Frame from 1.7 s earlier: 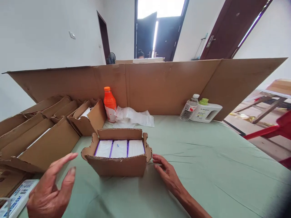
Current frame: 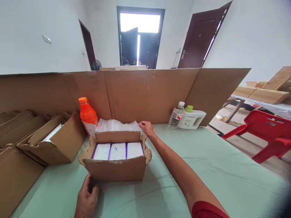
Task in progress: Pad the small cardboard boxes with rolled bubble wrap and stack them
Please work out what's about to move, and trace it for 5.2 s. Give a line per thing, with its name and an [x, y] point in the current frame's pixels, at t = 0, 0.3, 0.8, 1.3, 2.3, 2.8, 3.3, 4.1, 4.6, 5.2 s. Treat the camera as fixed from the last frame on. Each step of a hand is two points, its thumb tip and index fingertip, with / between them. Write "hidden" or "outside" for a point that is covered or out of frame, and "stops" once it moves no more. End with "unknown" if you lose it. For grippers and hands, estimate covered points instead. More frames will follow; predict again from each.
bubble wrap sheet: [119, 127] [133, 123] outside outside outside outside outside outside outside [113, 137]
left hand: [97, 183]/[94, 172] [97, 182]/[94, 167] outside/[140, 207] outside outside outside outside/[111, 217] outside/[99, 217] outside [93, 172]/[102, 153]
right hand: [137, 122]/[139, 121] [153, 112]/[152, 114] outside outside outside/[126, 199] outside/[122, 213] outside/[133, 217] outside/[149, 200] outside/[155, 197] [141, 142]/[135, 138]

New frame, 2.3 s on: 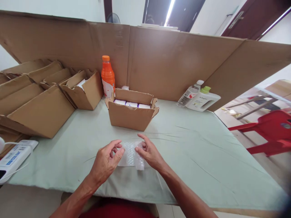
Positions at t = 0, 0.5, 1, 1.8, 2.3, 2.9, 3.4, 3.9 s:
bubble wrap sheet: [130, 155] [129, 152] [132, 154] [134, 156] [137, 156] [140, 84] [134, 102] [134, 102]
left hand: [121, 148]/[122, 143] [121, 150]/[124, 146] [120, 151]/[123, 142] [115, 152]/[115, 141] [123, 159]/[125, 155] [126, 101]/[127, 99] [125, 95]/[119, 100] [100, 98]/[100, 93]
right hand: [134, 147]/[135, 135] [134, 144]/[132, 139] [139, 146]/[138, 144] [148, 152]/[149, 141] [152, 154]/[154, 140] [161, 92]/[155, 91] [149, 103]/[151, 108] [172, 108]/[168, 109]

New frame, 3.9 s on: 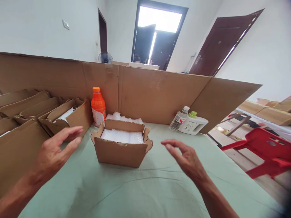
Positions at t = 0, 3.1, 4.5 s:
cardboard box with white carton: [67, 118] [67, 118] [88, 168]
left hand: [80, 137]/[82, 129] [96, 164]/[100, 159] [70, 190]/[60, 179]
right hand: [164, 143]/[160, 143] [52, 136]/[51, 132] [115, 190]/[117, 162]

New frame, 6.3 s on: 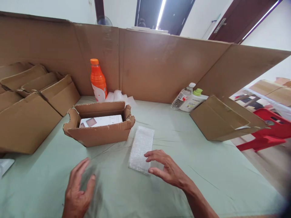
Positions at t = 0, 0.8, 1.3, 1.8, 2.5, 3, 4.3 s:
bubble wrap sheet: [141, 148] [144, 162] [144, 163] [140, 168] [136, 178] [117, 162] [125, 113]
left hand: [92, 174]/[90, 160] [132, 167]/[135, 158] [131, 177]/[136, 157] [131, 166]/[135, 156] [127, 179]/[134, 153] [118, 171]/[122, 159] [113, 151]/[118, 145]
right hand: [148, 172]/[146, 165] [153, 172]/[149, 165] [146, 173]/[141, 169] [143, 173]/[144, 158] [141, 183]/[140, 153] [135, 162]/[135, 138] [133, 115]/[133, 116]

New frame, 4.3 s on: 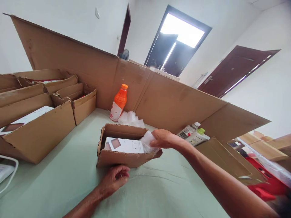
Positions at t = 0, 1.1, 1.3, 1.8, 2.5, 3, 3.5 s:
cardboard box with white carton: [126, 149] [126, 149] [126, 149] [126, 149] [126, 149] [165, 181] [170, 188]
bubble wrap sheet: [148, 142] [144, 142] [143, 142] [142, 143] [207, 186] stops
left hand: [127, 180]/[129, 172] [130, 184]/[132, 166] [130, 183]/[132, 166] [129, 183]/[131, 167] [93, 167]/[86, 155] [139, 188]/[134, 174] unknown

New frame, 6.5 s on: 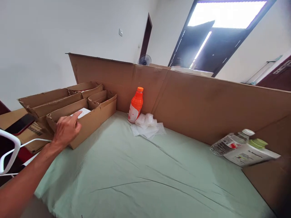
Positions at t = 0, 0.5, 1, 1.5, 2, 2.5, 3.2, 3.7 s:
cardboard box with white carton: [75, 123] [127, 163] [124, 149] [131, 138] stops
bubble wrap sheet: [152, 128] [152, 128] [152, 128] [158, 127] [175, 122] [168, 192] outside [165, 209]
left hand: [77, 121]/[81, 112] [90, 169]/[93, 149] unknown

